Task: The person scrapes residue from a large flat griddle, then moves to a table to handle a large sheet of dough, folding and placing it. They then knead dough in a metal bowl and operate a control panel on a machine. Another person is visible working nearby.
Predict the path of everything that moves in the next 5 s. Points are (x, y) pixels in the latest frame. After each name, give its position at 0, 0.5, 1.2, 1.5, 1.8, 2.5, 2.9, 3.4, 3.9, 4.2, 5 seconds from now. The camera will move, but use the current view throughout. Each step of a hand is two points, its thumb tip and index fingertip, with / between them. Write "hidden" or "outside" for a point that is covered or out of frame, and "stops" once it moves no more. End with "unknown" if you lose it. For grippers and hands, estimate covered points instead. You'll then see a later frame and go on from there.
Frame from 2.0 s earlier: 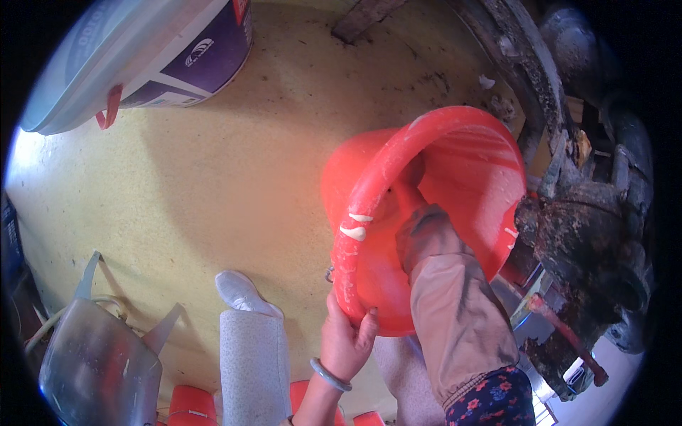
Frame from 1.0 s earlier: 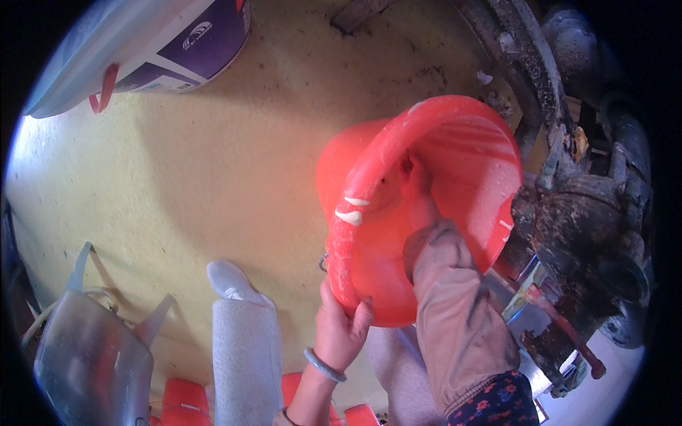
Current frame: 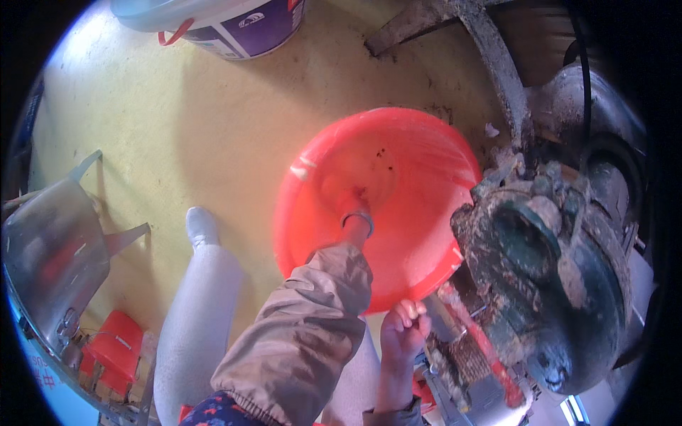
small dough scraps: (410, 311) (413, 307) (415, 301) (413, 301) (408, 298) (410, 298) (408, 298) (411, 300) (390, 309) (355, 326) outside
left hand: (361, 193)/(360, 192) (366, 188)/(361, 186) (386, 163)/(385, 165) (389, 173)/(387, 171) (376, 168)/(380, 165) (376, 154)/(376, 153) (382, 157)/(379, 152) (380, 145)/(381, 136) (381, 211)/(384, 205) (299, 270)/(339, 253) unknown
right hand: (423, 314)/(422, 312) (428, 309)/(425, 309) (426, 303)/(424, 303) (424, 304)/(422, 305) (420, 301)/(417, 301) (425, 302)/(418, 301) (418, 299)/(416, 301) (424, 302)/(421, 303) (402, 312)/(397, 311) (382, 335)/(369, 322) unknown

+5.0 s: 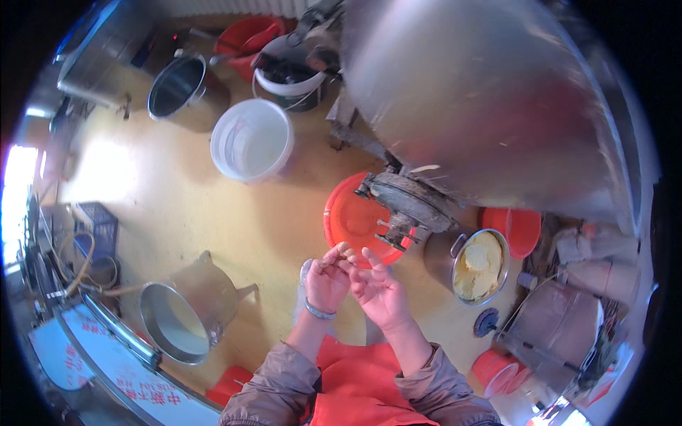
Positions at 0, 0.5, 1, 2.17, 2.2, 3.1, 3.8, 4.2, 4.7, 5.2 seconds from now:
crumpled white tissue: (410, 149) (410, 149) (410, 149) (410, 149) (410, 149) (410, 149) (410, 149) (410, 149) (410, 149) (435, 171)
left hand: (329, 259)/(346, 245) (381, 279)/(395, 277) (390, 283)/(398, 282) (382, 276)/(388, 281) (387, 276)/(394, 282) (441, 283)/(447, 288) (487, 209)/(489, 208) (455, 179)/(454, 178) (434, 167)/(435, 159) (434, 172)/(434, 166)
right hand: (376, 269)/(367, 248) (440, 330)/(437, 318) (389, 277)/(378, 280) (371, 251)/(368, 256) (374, 257)/(370, 261) (431, 329)/(427, 325) (494, 327)/(492, 323) (502, 307)/(501, 304) (510, 302)/(508, 301) (512, 290)/(509, 289)

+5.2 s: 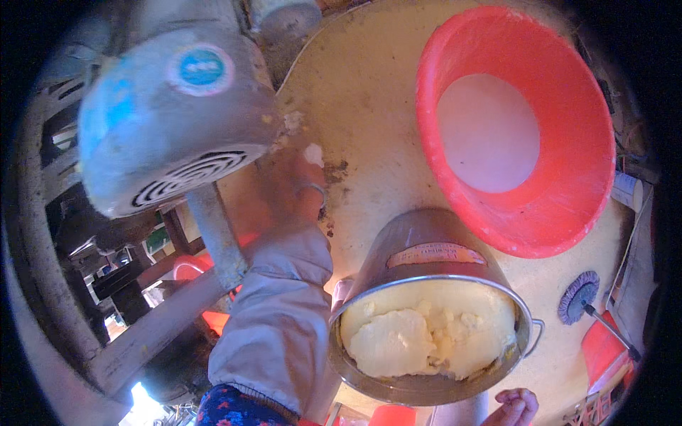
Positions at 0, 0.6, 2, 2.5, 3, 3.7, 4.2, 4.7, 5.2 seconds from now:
crumpled white tissue: (311, 155) (309, 228) (271, 280) (254, 295) (267, 259) (300, 289) (251, 300) (283, 309) (277, 311)
left hand: (308, 162)/(302, 152) (295, 243)/(289, 222) (163, 311)/(214, 238) (190, 296)/(223, 242) (183, 324)/(227, 260) (300, 359)/(293, 312) (309, 365)/(296, 348) (288, 316)/(261, 276) (296, 301)/(284, 283)
right hand: (522, 402)/(522, 390) (318, 286)/(327, 236) (284, 273)/(278, 270) (278, 284)/(271, 274) (300, 244)/(289, 245) (361, 266)/(327, 236) (291, 304)/(285, 276) (354, 281)/(318, 262) (306, 304)/(293, 292)

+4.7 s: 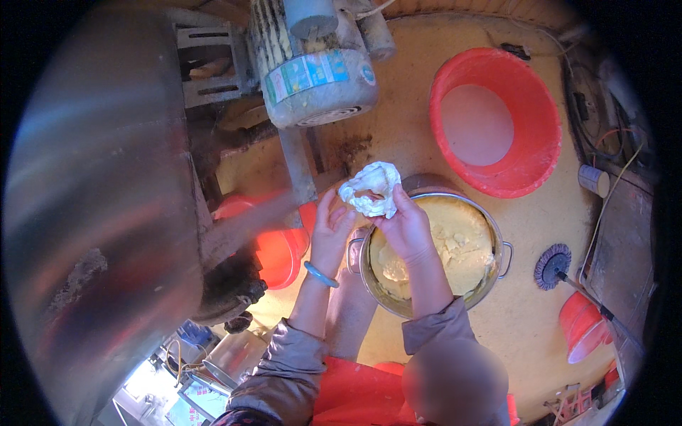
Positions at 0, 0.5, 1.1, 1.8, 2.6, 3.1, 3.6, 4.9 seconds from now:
crumpled white tissue: (371, 189) (365, 192) (361, 191) (343, 195) (352, 205) (356, 210) (368, 189) hidden
left hand: (353, 214)/(331, 192) (358, 204)/(351, 194) (344, 203)/(352, 192) (322, 196)/(334, 184) (342, 198)/(351, 192) (343, 199)/(354, 192) (359, 187)/(354, 188) (300, 364)/(305, 349)
right hand: (399, 185)/(377, 177) (372, 198)/(360, 196) (356, 220)/(355, 198) (393, 202)/(396, 170) (372, 220)/(364, 218) (385, 208)/(388, 205) (374, 214)/(382, 211) (562, 363)/(540, 351)

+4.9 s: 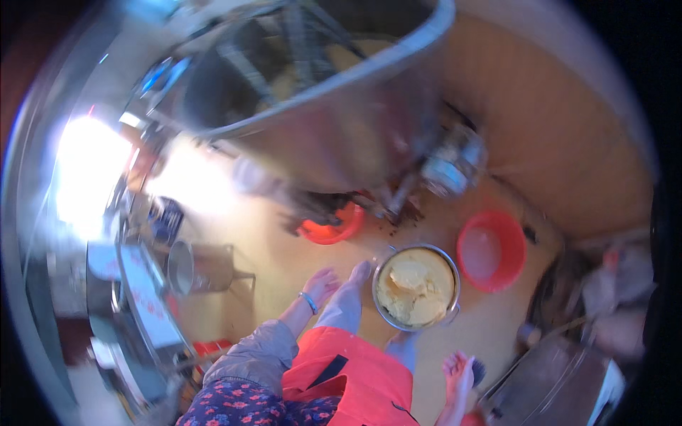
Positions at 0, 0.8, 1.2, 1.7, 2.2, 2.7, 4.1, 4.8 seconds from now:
left hand: (330, 273)/(334, 270) (266, 347)/(270, 348) (250, 351)/(253, 350) (276, 357)/(280, 355) (252, 332)/(258, 331) (243, 325)/(242, 324) (152, 215)/(155, 216) (131, 172)/(134, 172)
right hand: (473, 359)/(459, 353) (302, 297)/(308, 296) (225, 251)/(232, 253) (197, 216)/(202, 216) (189, 214)/(193, 213) (179, 203)/(181, 201) (170, 139)/(172, 141) (143, 142)/(145, 143)

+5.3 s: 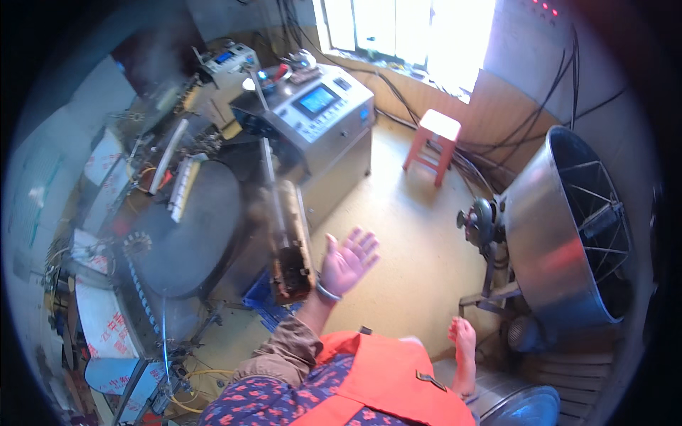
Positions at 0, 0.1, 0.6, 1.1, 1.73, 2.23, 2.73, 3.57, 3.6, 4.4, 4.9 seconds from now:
brown folded rag: (305, 76) (305, 76) (305, 76) (305, 76) (305, 76) (305, 76) (302, 77) (309, 83) (308, 84) (276, 100) (307, 84)
left hand: (328, 235)/(361, 227) (324, 216)/(357, 207) (335, 167)/(345, 162) (354, 151)/(337, 139) (335, 168)/(325, 173) (377, 197)/(376, 206) (374, 204)/(372, 212) (353, 194)/(349, 199) (354, 194)/(351, 200) (382, 205)/(380, 212) (375, 205)/(374, 212)
right hand: (460, 320)/(453, 321) (463, 300)/(455, 303) (437, 185)/(431, 186) (401, 146)/(398, 142) (350, 93)/(347, 92) (312, 78)/(308, 75) (310, 84)/(310, 83) (316, 84)/(313, 83) (316, 85)/(313, 83) (285, 102)/(275, 103) (312, 87)/(311, 86)

